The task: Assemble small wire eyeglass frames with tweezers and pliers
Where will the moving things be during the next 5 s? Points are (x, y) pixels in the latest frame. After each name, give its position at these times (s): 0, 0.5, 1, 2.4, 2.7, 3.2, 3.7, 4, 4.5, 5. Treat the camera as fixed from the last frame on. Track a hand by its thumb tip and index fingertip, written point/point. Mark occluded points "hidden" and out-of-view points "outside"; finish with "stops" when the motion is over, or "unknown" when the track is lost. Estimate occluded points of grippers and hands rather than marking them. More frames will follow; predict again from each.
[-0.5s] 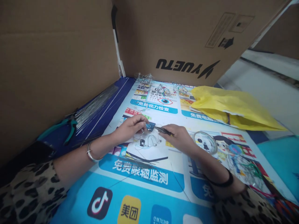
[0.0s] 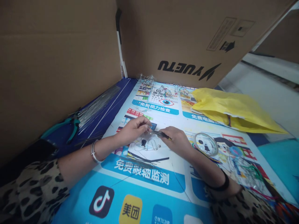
small silver wire frame: (150, 131) (150, 129) (150, 130) (149, 134) (148, 135) (150, 135) (153, 136) (153, 136) (152, 136) (148, 131)
left hand: (149, 127)/(150, 127) (151, 128)/(151, 129) (151, 126)/(149, 130) (151, 127)/(151, 128) (152, 127)/(150, 127) (153, 128)/(151, 129) (154, 132)/(152, 135) (155, 132)/(152, 137) (154, 131)/(150, 138) (150, 125)/(146, 130)

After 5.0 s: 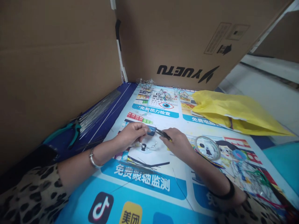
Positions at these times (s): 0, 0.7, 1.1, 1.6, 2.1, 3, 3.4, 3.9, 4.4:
black and yellow needle-nose pliers: (164, 134) (164, 134) (163, 134) (163, 135) (162, 136) (162, 137) (162, 138) (163, 138) (160, 143)
small silver wire frame: (148, 135) (147, 131) (148, 136) (150, 138) (150, 138) (150, 139) (150, 138) (150, 138) (148, 146)
left hand: (150, 129)/(146, 134) (149, 129)/(145, 133) (149, 132)/(147, 136) (150, 135)/(148, 138) (149, 135)/(148, 139) (150, 135)/(148, 139) (151, 134)/(147, 138) (150, 135)/(147, 139) (148, 145)/(147, 147)
right hand: (161, 137)/(160, 135) (159, 137)/(160, 131) (161, 137)/(164, 133) (163, 137)/(164, 132) (163, 137)/(164, 132) (163, 139)/(165, 137) (159, 140)/(164, 140) (158, 141)/(162, 141) (157, 147)/(158, 143)

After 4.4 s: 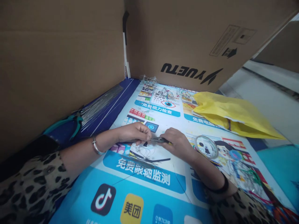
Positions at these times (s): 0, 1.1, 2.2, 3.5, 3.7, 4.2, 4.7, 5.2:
black and yellow needle-nose pliers: (162, 140) (162, 141) (161, 140) (161, 142) (162, 139) (163, 141) (170, 129) (169, 131)
small silver wire frame: (151, 142) (151, 143) (151, 142) (151, 142) (152, 141) (152, 141) (154, 136) (155, 138)
left hand: (151, 141)/(150, 142) (151, 142)/(149, 145) (152, 140)/(149, 143) (152, 141)/(149, 145) (154, 139)/(151, 142) (155, 141)/(150, 143) (156, 131)/(151, 135) (156, 129)/(153, 135)
right hand: (159, 143)/(160, 140) (163, 140)/(161, 139) (163, 140)/(165, 141) (162, 143)/(164, 143) (161, 141)/(165, 142) (160, 142)/(165, 143) (164, 134)/(161, 129) (163, 137)/(164, 137)

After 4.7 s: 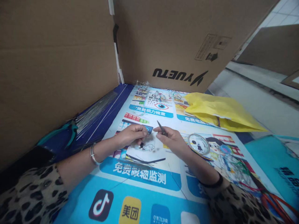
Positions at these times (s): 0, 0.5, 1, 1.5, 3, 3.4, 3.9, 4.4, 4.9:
black and yellow needle-nose pliers: (163, 130) (162, 132) (163, 130) (167, 128) (172, 128) (168, 129) (165, 129) (165, 129) (162, 129)
small silver wire frame: (148, 138) (149, 139) (155, 138) (153, 135) (147, 133) (148, 134) (150, 136) (151, 138) (152, 138)
left hand: (149, 133)/(145, 137) (150, 131)/(147, 137) (155, 137)/(153, 134) (147, 129)/(145, 132) (145, 125)/(144, 129) (149, 129)/(150, 129) (147, 128)/(149, 128) (147, 127)/(148, 126) (148, 131)/(151, 131)
right hand: (157, 135)/(155, 131) (156, 138)/(158, 138) (159, 139)/(158, 138) (161, 133)/(160, 133) (162, 131)/(162, 132) (158, 134)/(159, 134) (157, 132)/(158, 135) (156, 132)/(159, 133) (154, 134)/(156, 135)

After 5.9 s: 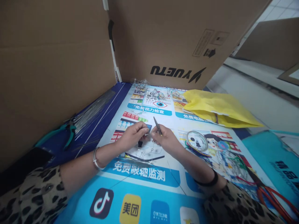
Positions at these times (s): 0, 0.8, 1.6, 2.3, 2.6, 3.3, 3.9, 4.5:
black and yellow needle-nose pliers: (158, 128) (158, 134) stops
right hand: (152, 133)/(153, 134) (157, 137)/(155, 131) (154, 138)/(154, 134) (154, 138)/(155, 136) (154, 138)/(155, 135) (156, 136)/(157, 134) stops

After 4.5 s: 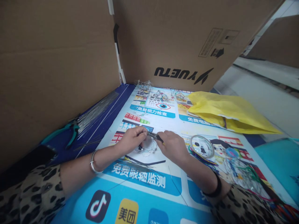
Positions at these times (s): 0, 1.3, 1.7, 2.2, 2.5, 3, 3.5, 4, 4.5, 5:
left hand: (146, 135)/(147, 137) (149, 135)/(147, 139) (151, 133)/(148, 139) (146, 129)/(146, 133) (146, 132)/(147, 134) (146, 134)/(146, 136) (148, 133)/(148, 135) (149, 133)/(149, 138) (150, 134)/(148, 139) (146, 134)/(148, 134)
right hand: (157, 140)/(159, 138) (160, 140)/(158, 137) (160, 140)/(157, 137) (161, 137)/(160, 135) (163, 136)/(162, 134) (163, 136)/(163, 135) (162, 138)/(163, 138) stops

